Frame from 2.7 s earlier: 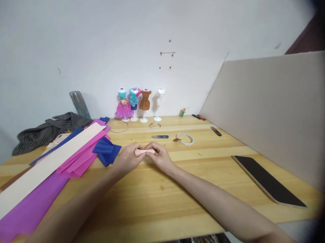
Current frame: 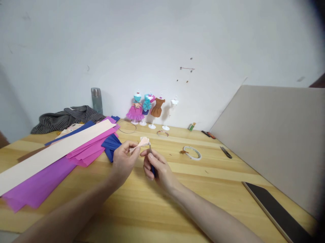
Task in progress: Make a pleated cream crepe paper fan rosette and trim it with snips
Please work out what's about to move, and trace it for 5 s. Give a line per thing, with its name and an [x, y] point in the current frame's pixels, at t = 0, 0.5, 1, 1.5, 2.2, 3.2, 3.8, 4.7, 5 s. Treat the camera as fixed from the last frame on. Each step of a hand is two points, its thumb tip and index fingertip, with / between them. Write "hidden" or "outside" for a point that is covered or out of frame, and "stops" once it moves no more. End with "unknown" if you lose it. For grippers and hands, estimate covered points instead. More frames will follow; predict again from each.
pleated cream crepe paper: [142, 143] [146, 149] [150, 160] [156, 169] [141, 146] [135, 143] [135, 147] stops
blue thread snips: [152, 164] [165, 149] [160, 149] [159, 146] [152, 153] [142, 163] [146, 162] stops
left hand: [139, 148]/[138, 149] [142, 150]/[144, 152] [146, 155]/[147, 158] [149, 165]/[150, 170] [136, 146]/[137, 149] [130, 145]/[131, 147] [131, 148]/[132, 150] stops
right hand: [148, 153]/[143, 156] [151, 154]/[152, 141] [149, 156]/[150, 154] [151, 155]/[152, 153] [144, 155]/[145, 154] [137, 163]/[134, 163] [140, 163]/[141, 167] [140, 162]/[140, 163] [140, 160]/[140, 162]

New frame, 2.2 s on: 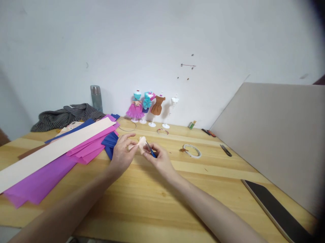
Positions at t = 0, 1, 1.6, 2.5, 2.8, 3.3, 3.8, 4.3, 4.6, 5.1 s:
pleated cream crepe paper: [141, 144] [134, 141] [134, 145] [135, 144] [136, 145] [137, 144] [147, 137] [163, 110] [160, 111] [157, 110]
blue thread snips: [151, 151] [141, 160] [145, 159] [146, 157] [147, 157] [148, 155] [163, 141] [171, 110] [166, 110] [169, 111]
left hand: [135, 144]/[136, 146] [129, 142]/[131, 144] [130, 145]/[131, 147] [131, 145]/[132, 147] [130, 145]/[132, 147] [131, 145]/[133, 147] [142, 137]/[143, 138] [159, 110]/[161, 113] [156, 112]/[159, 111] [162, 114]/[164, 114]
right hand: [143, 153]/[145, 151] [137, 161]/[134, 161] [139, 161]/[141, 164] [140, 159]/[139, 161] [140, 158]/[140, 160] [141, 155]/[142, 157] [156, 139]/[152, 143] [167, 106]/[164, 115] [158, 109]/[158, 113] [161, 109]/[163, 112]

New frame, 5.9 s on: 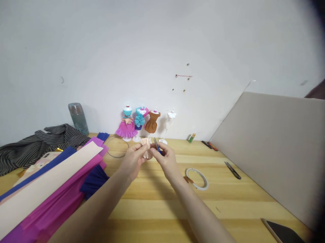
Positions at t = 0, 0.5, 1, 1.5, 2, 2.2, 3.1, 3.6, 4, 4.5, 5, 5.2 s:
pleated cream crepe paper: [147, 148] [148, 150] [150, 150] [151, 158] [155, 154] [154, 158] [150, 159] [150, 158] [149, 158] [151, 154] [154, 150] [154, 151]
blue thread snips: [159, 148] [159, 146] [161, 145] [160, 150] [171, 152] [167, 159] [164, 154] [163, 158] [164, 155] [167, 151] [166, 149] [166, 148]
left hand: [151, 144]/[154, 143] [153, 146]/[153, 149] [157, 151]/[156, 152] [159, 163]/[155, 163] [160, 161]/[158, 162] [159, 166]/[157, 167] [154, 166]/[162, 162] [156, 166]/[158, 168] [152, 165]/[161, 162] [153, 156]/[155, 150] [150, 152]/[153, 153] [153, 152]/[154, 156]
right hand: [151, 149]/[149, 149] [151, 149]/[154, 151] [153, 149]/[153, 145] [150, 153]/[149, 146] [158, 156]/[155, 142] [157, 166]/[150, 152] [157, 159]/[157, 157] [156, 165]/[151, 154] [156, 160]/[157, 156] [159, 154]/[160, 153] [157, 152]/[158, 147] [157, 152]/[158, 148]

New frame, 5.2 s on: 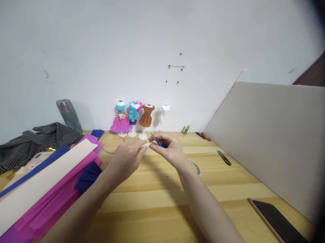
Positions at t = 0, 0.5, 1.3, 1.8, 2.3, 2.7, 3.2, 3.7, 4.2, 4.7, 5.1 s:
pleated cream crepe paper: [147, 145] [144, 137] [139, 131] [143, 138] [137, 137] [142, 144] [149, 185] [134, 223] [134, 230] [133, 234] [133, 234]
blue thread snips: [158, 141] [165, 134] [148, 150] [159, 142] [158, 139] [143, 160] [148, 164] stops
left hand: [145, 146]/[147, 149] [139, 140]/[142, 141] [135, 136]/[138, 137] [141, 142]/[143, 148] [134, 141]/[136, 145] [137, 148]/[138, 153] [146, 185]/[141, 196] [131, 218]/[131, 220] [129, 235]/[131, 233] [128, 237]/[130, 238] [128, 238]/[127, 242]
right hand: [149, 145]/[150, 142] [157, 137]/[155, 132] [147, 142]/[141, 148] [150, 142]/[154, 141] [150, 144]/[151, 141] [144, 165]/[142, 160] [162, 171]/[161, 170] [138, 240]/[140, 233] [137, 240]/[136, 234] outside outside

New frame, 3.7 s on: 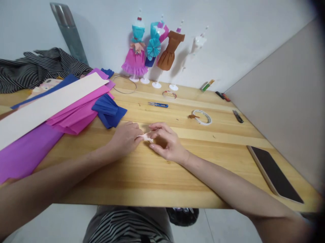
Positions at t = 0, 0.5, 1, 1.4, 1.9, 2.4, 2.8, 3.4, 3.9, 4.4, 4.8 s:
pleated cream crepe paper: [146, 138] [145, 141] [145, 143] [144, 143] [144, 143] [146, 143] [145, 145] [145, 144] [144, 143] [146, 141] [146, 140]
left hand: [142, 136]/[142, 139] [140, 144]/[142, 143] [140, 145]/[142, 146] [140, 145]/[139, 148] [140, 145]/[140, 147] [139, 146]/[137, 148] [139, 146]/[138, 148] [139, 145]/[137, 149] [139, 144]/[143, 142] [140, 140]/[142, 142] [142, 139]/[142, 144]
right hand: [150, 145]/[152, 141] [148, 147]/[148, 143] [148, 150]/[150, 149] [149, 148]/[151, 150] [148, 148]/[150, 150] [147, 152]/[152, 148] [147, 152]/[151, 150] [147, 150]/[149, 148] [149, 146]/[148, 146] [146, 147]/[144, 138] [147, 143]/[144, 138]

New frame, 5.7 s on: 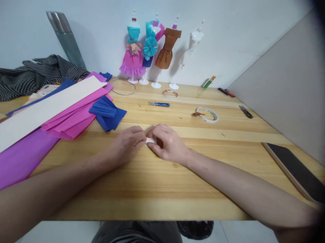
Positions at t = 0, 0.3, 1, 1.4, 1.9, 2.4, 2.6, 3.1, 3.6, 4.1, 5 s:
right hand: [149, 143]/[148, 141] [150, 145]/[152, 146] [152, 146]/[155, 146] [151, 146]/[154, 146] [153, 144]/[154, 148] [154, 142]/[152, 144] [149, 148]/[144, 137] [150, 142]/[151, 144] [154, 140]/[152, 141] [155, 140]/[153, 143] [150, 145]/[147, 140]

